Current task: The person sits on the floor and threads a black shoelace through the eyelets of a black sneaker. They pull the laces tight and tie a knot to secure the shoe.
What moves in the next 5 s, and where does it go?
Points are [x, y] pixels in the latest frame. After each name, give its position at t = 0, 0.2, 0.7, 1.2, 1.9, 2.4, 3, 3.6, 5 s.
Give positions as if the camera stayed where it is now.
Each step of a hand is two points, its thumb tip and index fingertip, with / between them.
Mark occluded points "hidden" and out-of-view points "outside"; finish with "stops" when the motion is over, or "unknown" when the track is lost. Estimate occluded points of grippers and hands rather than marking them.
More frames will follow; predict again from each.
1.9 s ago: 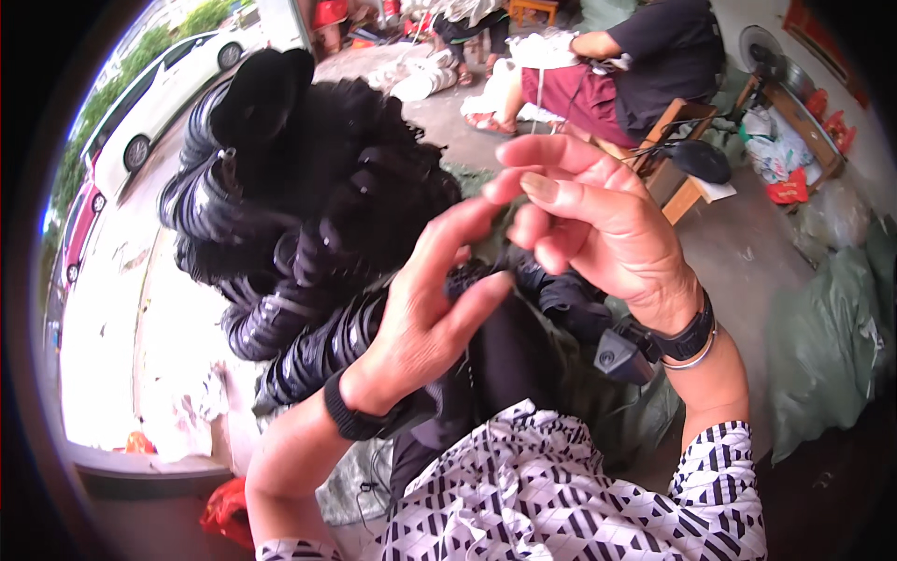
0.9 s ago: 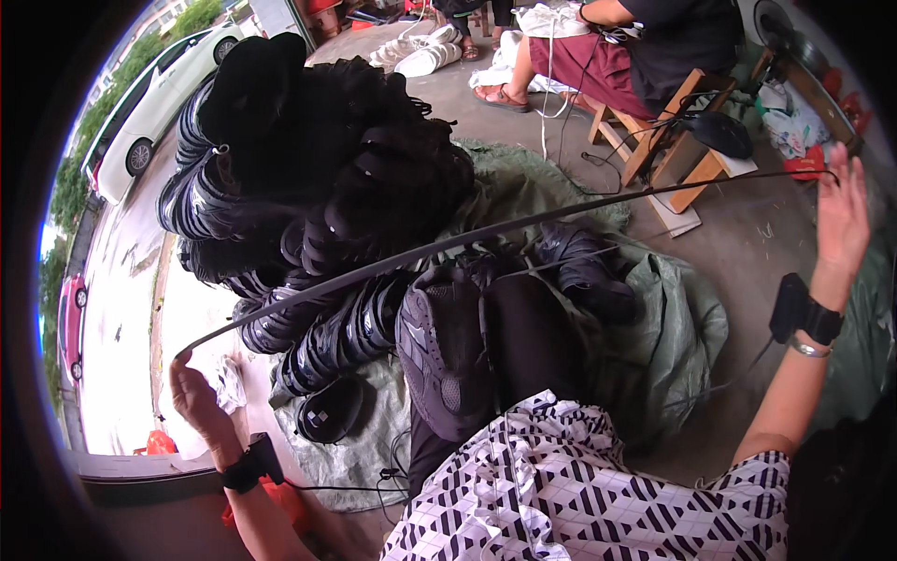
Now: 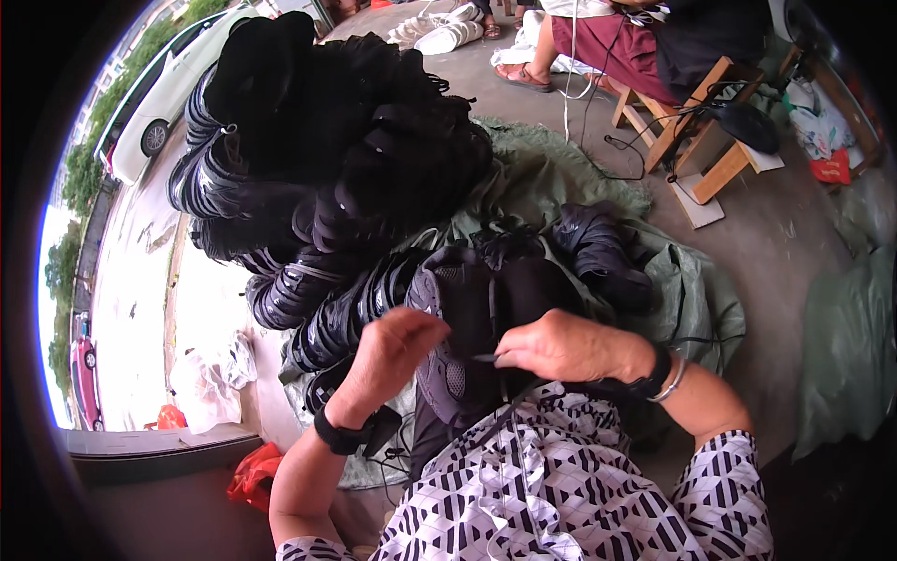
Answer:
black shoelace: [502, 376] [556, 274] [450, 289] [494, 326] hidden hidden hidden hidden [487, 297]
black sneaker upper: [457, 334] [462, 336] [463, 335] [458, 331] [507, 288] [500, 275] [514, 258] [511, 261] [460, 339]
left hand: [439, 336]/[442, 327] [447, 286]/[433, 264] [449, 314]/[421, 269] [452, 366]/[435, 319] [408, 519]/[416, 518] [488, 549]/[506, 550] [514, 550]/[533, 550] [516, 547]/[534, 548] [464, 334]/[435, 260]
right hand: [505, 362]/[498, 359] [557, 273]/[552, 267] [458, 298]/[459, 295] [458, 292]/[459, 290] [502, 223]/[494, 225] [485, 210]/[477, 212] [503, 187]/[492, 188] [498, 194]/[488, 191] [500, 294]/[498, 297]

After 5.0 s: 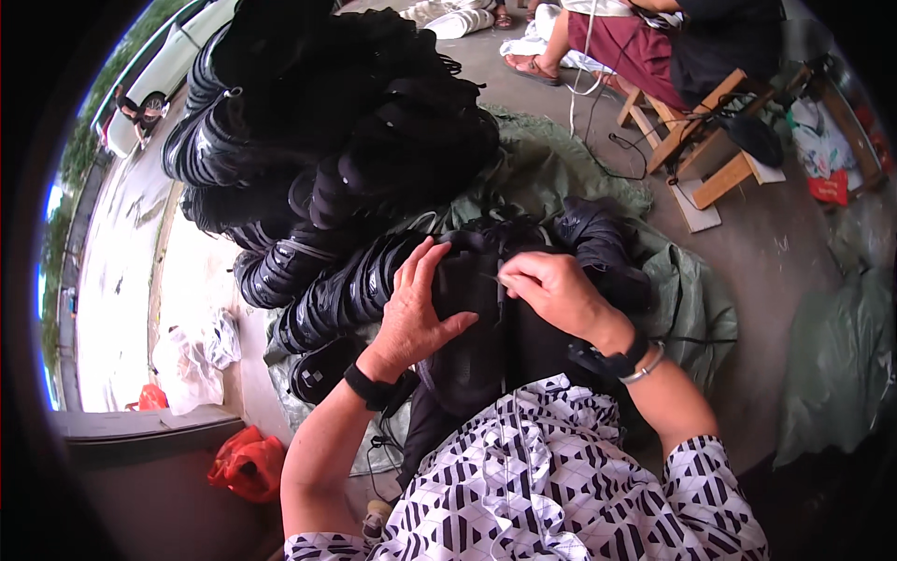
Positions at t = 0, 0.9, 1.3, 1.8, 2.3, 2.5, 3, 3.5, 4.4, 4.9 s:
black shoelace: [496, 280] [490, 329] [491, 328] [487, 329] [495, 330] [496, 329] [492, 332] [486, 329] [476, 331] [423, 326]
left hand: [468, 318]/[445, 240] [475, 325]/[430, 257] [455, 329]/[422, 273] [456, 326]/[437, 275] [457, 326]/[432, 277] unknown
right hand: [510, 279]/[507, 281] [497, 323]/[503, 322] [492, 328]/[499, 323] [487, 329]/[493, 327] [489, 330]/[493, 321] [498, 334]/[505, 323] [490, 332]/[495, 325] [491, 332]/[492, 327] [479, 332]/[482, 327] [537, 347]/[533, 350]

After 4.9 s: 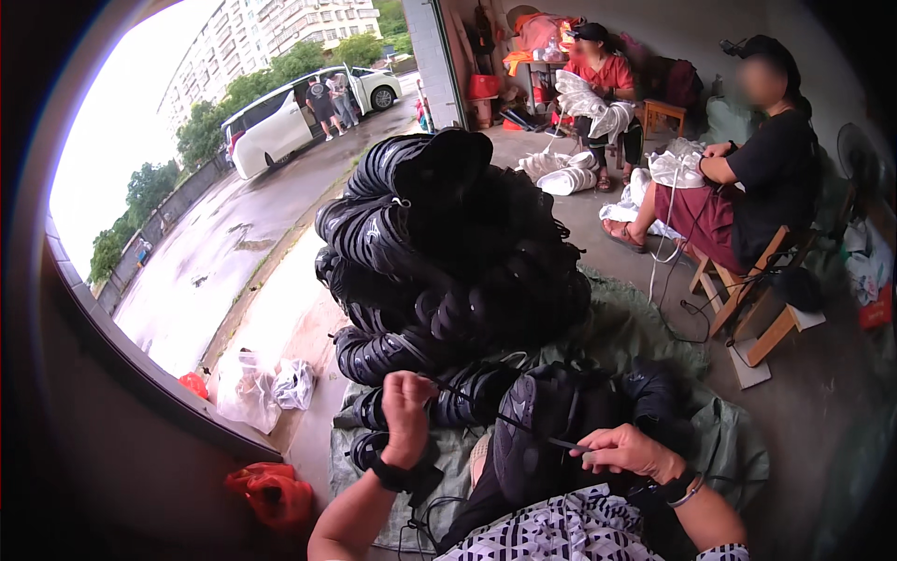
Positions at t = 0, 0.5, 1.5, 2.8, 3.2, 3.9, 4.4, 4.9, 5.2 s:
black shoelace: [512, 424] [516, 440] [463, 456] [575, 428] [565, 449] [558, 446] [566, 452] [563, 448] [561, 443]
left hand: [413, 379]/[417, 382] [173, 376]/[185, 381] [193, 351]/[201, 353] [560, 424]/[558, 417] [556, 436]/[549, 436] [546, 445]/[539, 444] [556, 451]/[551, 444] stops
right hand: [589, 455]/[586, 459] [844, 375]/[842, 358] [769, 423]/[777, 409] [584, 422]/[583, 423] [569, 456]/[571, 455] [560, 454]/[559, 455] [558, 457]/[555, 459] [559, 452]/[565, 448] [562, 454]/[563, 441]

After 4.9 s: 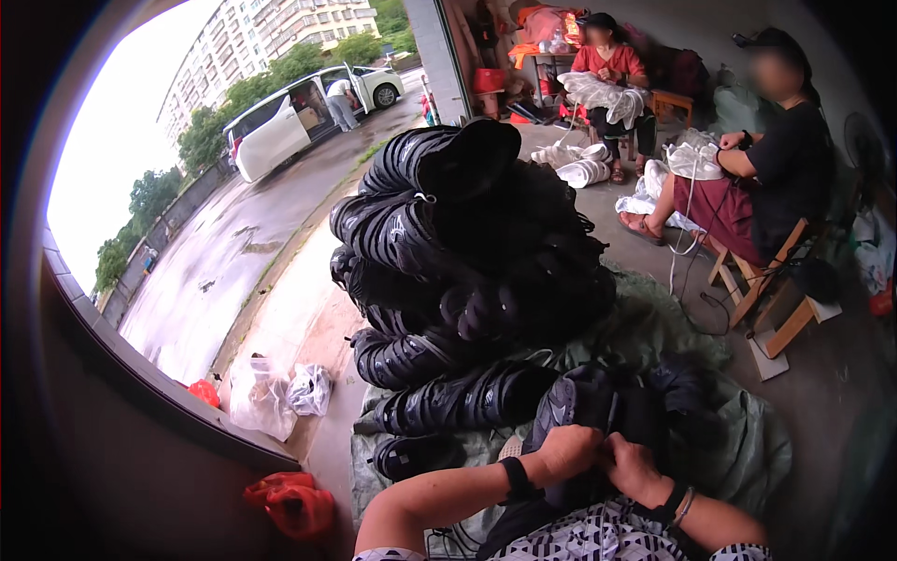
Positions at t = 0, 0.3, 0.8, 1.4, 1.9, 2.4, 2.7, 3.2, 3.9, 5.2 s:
black shoelace: [603, 449] [601, 444] [607, 437] [604, 428] [600, 420] [641, 425] [651, 438] [589, 446] [583, 449] [577, 440]
left hand: [594, 451]/[591, 447] [592, 455]/[590, 448] [593, 442]/[586, 439] [588, 444]/[590, 443] [581, 418]/[591, 405] [579, 416]/[577, 407] [568, 434]/[566, 426] [562, 450]/[559, 453] [564, 457]/[560, 463] [570, 444]/[557, 451]
right hand: [599, 453]/[605, 449] [602, 456]/[603, 442] [600, 460]/[596, 444] [596, 458]/[602, 451] [603, 443]/[603, 435] [709, 376]/[704, 382] [787, 370]/[784, 370] [603, 442]/[603, 453] [601, 404]/[587, 406] [594, 437]/[579, 438]

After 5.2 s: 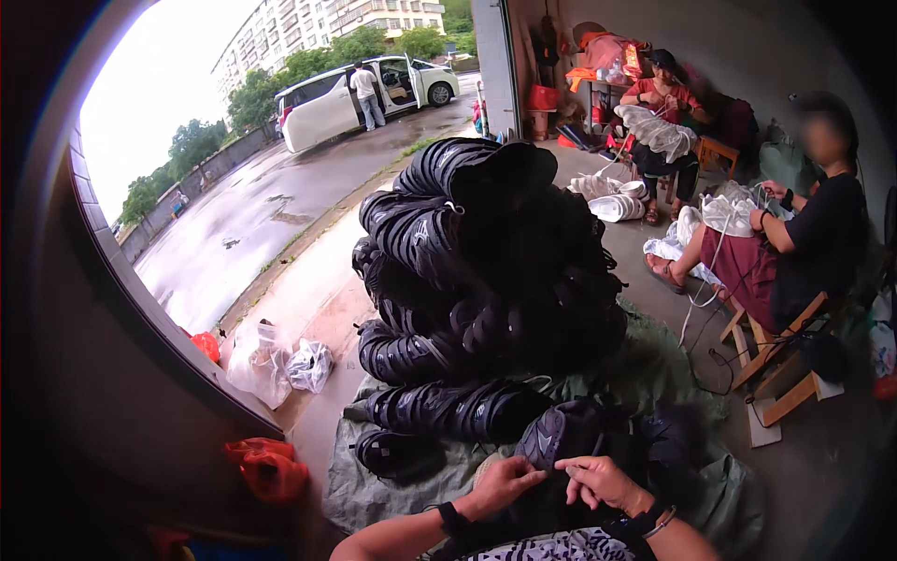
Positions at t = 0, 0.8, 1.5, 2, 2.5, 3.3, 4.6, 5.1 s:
black shoelace: [552, 471] [566, 472] [561, 456] [603, 408] [579, 414] [569, 425] [617, 407] [646, 417]
black sneaker upper: [554, 452] [560, 452] [562, 446] [549, 476] [549, 476] [549, 476] [557, 456] [552, 475]
left hand: [545, 474]/[531, 477] [547, 476]/[560, 466] [547, 479]/[548, 466] [593, 417]/[600, 417] [576, 399]/[577, 393] [563, 408]/[574, 400] [558, 506]/[562, 455] [558, 429]/[564, 422]
right hand: [569, 472]/[555, 470] [559, 473]/[554, 472] [576, 454]/[578, 449] [612, 404]/[615, 398] [595, 390]/[584, 401] [573, 413]/[565, 409] [673, 317]/[667, 325] unknown

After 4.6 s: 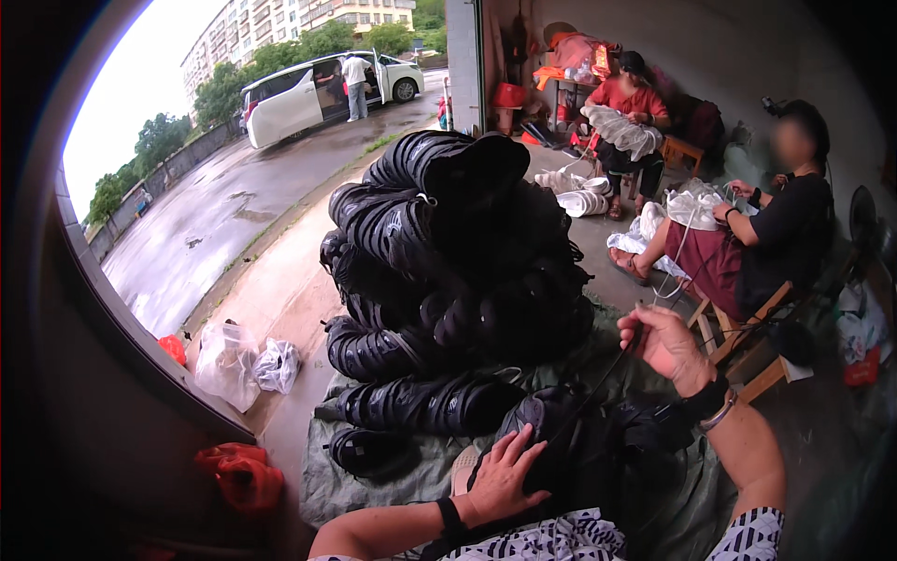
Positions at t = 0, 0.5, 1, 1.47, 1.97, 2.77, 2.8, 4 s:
black shoelace: [596, 390] [625, 397] [659, 405] [571, 457] [562, 462] [581, 447] [580, 447] [588, 383]
black sneaker upper: [540, 442] [536, 461] [536, 461] [536, 461] [535, 455] [537, 441] stops
left hand: [544, 492]/[544, 441] [541, 414]/[545, 407] [592, 427]/[591, 450] [548, 440]/[549, 439] [514, 472]/[508, 464] [554, 468]/[553, 458] [555, 469]/[553, 458] [548, 488]/[547, 473]

